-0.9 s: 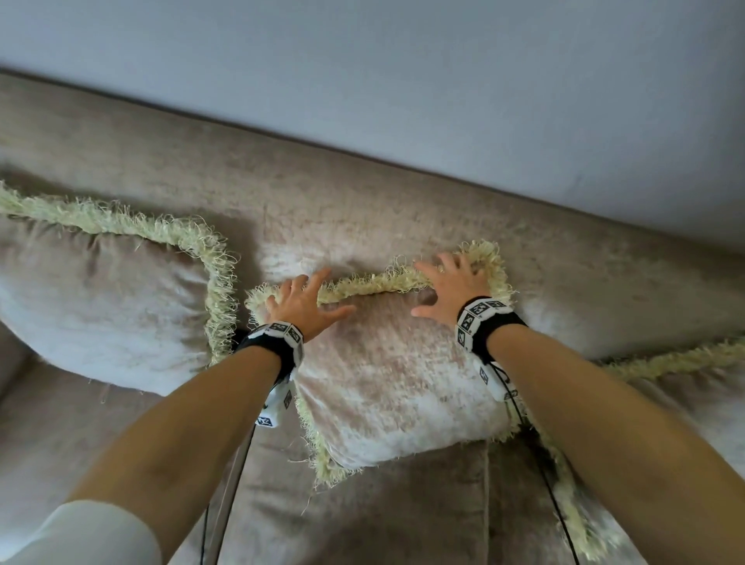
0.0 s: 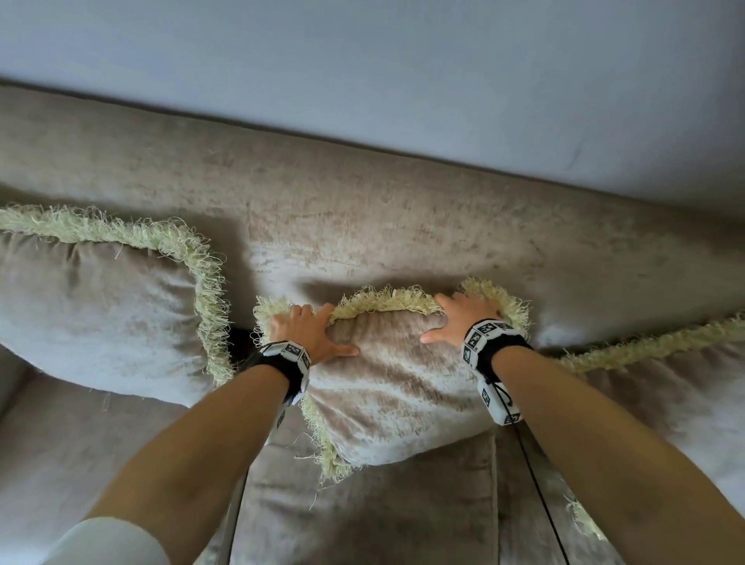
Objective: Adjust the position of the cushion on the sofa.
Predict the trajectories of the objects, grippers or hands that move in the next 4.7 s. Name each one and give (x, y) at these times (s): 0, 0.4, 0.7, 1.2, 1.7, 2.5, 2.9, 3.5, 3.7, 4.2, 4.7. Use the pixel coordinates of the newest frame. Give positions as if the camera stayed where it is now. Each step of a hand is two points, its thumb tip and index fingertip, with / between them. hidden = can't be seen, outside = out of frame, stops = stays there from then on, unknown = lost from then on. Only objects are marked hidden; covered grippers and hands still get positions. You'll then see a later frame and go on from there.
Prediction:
beige velvet cushion with yellow fringe: (390, 375) (395, 387) (407, 385) (384, 375) (389, 357) (382, 351) stops
left hand: (361, 352)/(332, 308) (382, 364)/(346, 334) (396, 367)/(375, 325) (374, 357)/(340, 318) (354, 323)/(341, 261) (389, 315)/(370, 254) (430, 374)/(418, 303) outside/(668, 525) outside outside outside/(704, 354)
right hand: (419, 338)/(438, 298) (437, 355)/(456, 315) (457, 355)/(480, 315) (433, 357)/(466, 319) (461, 340)/(481, 293) (482, 353)/(524, 302) (540, 435)/(601, 386) outside outside outside outside

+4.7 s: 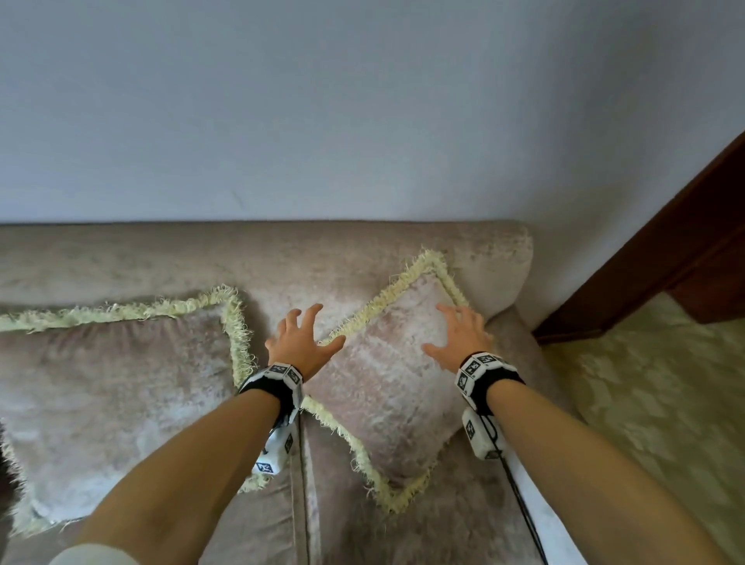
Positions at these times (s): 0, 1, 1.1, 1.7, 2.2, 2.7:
beige velvet cushion with yellow fringe: (390, 379) (390, 379) (390, 379) (417, 382) (434, 382) (426, 356)
left hand: (345, 336)/(320, 305) (354, 340)/(324, 325) (356, 342)/(326, 328) (380, 370)/(346, 354) (405, 366)/(368, 366) (401, 335)/(366, 322)
right hand: (424, 345)/(439, 308) (392, 312)/(386, 284) (394, 315)/(389, 288) (431, 344)/(425, 314) (448, 337)/(447, 316) (455, 328)/(474, 317)

